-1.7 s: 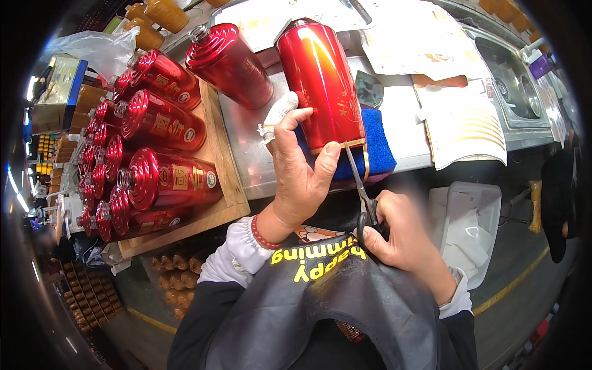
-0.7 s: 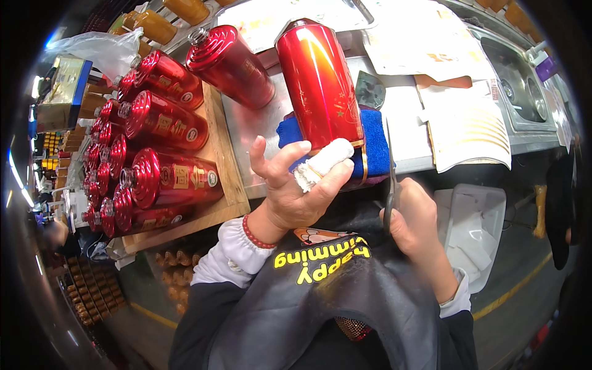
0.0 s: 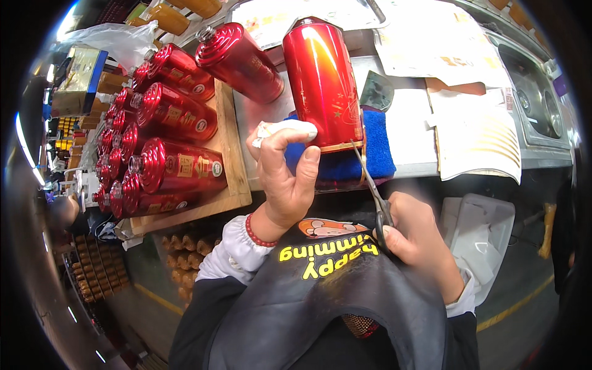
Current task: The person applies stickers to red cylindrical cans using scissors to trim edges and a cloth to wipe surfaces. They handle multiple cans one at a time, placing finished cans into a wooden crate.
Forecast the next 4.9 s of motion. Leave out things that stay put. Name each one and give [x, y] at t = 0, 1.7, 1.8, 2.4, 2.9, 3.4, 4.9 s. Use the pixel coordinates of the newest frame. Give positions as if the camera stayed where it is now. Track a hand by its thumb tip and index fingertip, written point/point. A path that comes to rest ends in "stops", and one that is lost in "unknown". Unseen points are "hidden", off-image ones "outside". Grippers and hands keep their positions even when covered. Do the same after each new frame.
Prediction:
left hand: [316, 148]/[304, 131] [325, 149]/[305, 104] [325, 148]/[305, 103] [309, 142]/[296, 104] [310, 143]/[301, 109] stops
right hand: [377, 233]/[396, 226] [376, 166]/[353, 146] [374, 168]/[351, 150] [354, 152]/[363, 127] [342, 150]/[359, 116] [342, 150]/[364, 114] [346, 148]/[366, 114]

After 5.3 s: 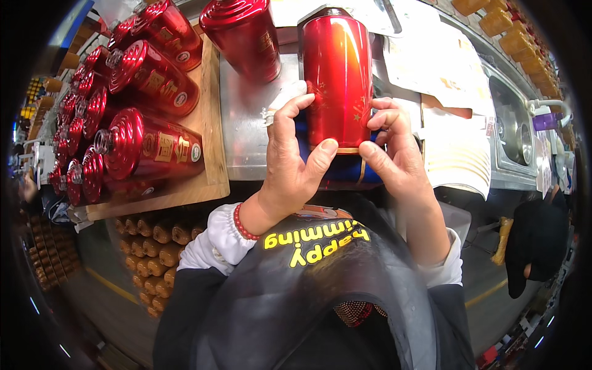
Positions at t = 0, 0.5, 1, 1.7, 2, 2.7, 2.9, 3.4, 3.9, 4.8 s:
red bottle with gold trim: [338, 81] [334, 79] [334, 80] [331, 80] [331, 80] [326, 82] [326, 81] [316, 86] [303, 91] [315, 91]
gold sticker strip offcut: [363, 168] hidden hidden hidden hidden [362, 152] [358, 148] [392, 130] [413, 97] [413, 97]
left hand: [332, 142]/[308, 98] [330, 141]/[308, 96] [333, 145]/[305, 96] [340, 146]/[307, 90] [332, 148]/[300, 96] [316, 171]/[337, 170] [316, 166]/[338, 162] [332, 154]/[288, 89] [316, 159]/[279, 99] [328, 158]/[291, 93]
right hand: [357, 151]/[371, 124] [346, 156]/[368, 121] [351, 152]/[367, 122] [352, 159]/[366, 123] [353, 158]/[367, 124] [375, 152]/[384, 122] [367, 150]/[378, 129] [421, 116]/[423, 108] [435, 116]/[438, 112] [353, 167]/[371, 107]

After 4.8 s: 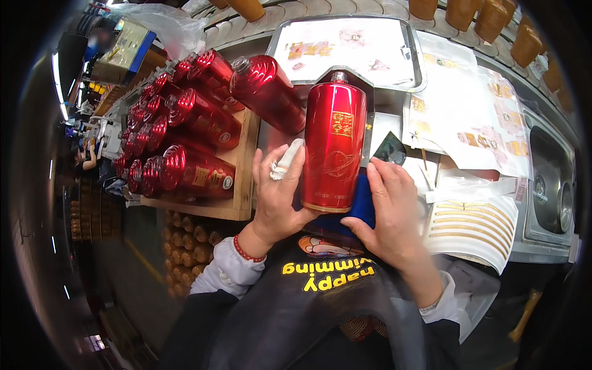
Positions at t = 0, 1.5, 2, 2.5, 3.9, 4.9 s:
red bottle with gold trim: [333, 145] hidden [170, 77] [177, 83] [146, 117] [146, 117]
right hand: [351, 220]/[371, 167] [187, 36]/[183, 28] [185, 67]/[189, 52] [192, 60]/[195, 48] [139, 112]/[141, 102] [152, 131]/[157, 117]

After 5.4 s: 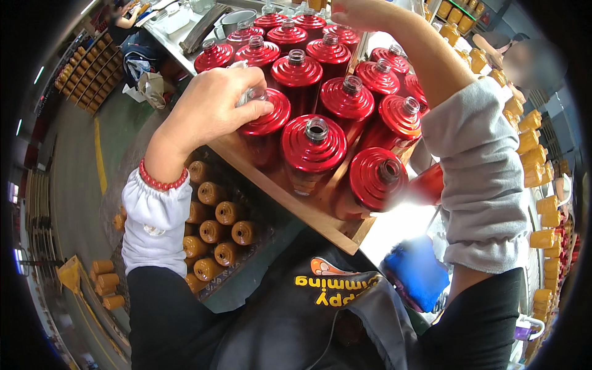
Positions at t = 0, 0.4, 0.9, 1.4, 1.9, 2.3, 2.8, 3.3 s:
red bottle with gold trim: [343, 39] [344, 40] [353, 44] [368, 31] [434, 22] [488, 278] [440, 255] [444, 241]
left hand: [266, 103]/[256, 87] [294, 62]/[300, 47] [301, 72]/[301, 56] [299, 68]/[305, 50] [294, 49]/[292, 31] [486, 341]/[530, 268] [464, 259]/[460, 240] [468, 247]/[456, 220]
right hand: [331, 26]/[344, 23] [339, 27]/[343, 20] [346, 29]/[357, 32] [381, 12]/[391, 19] outside unknown

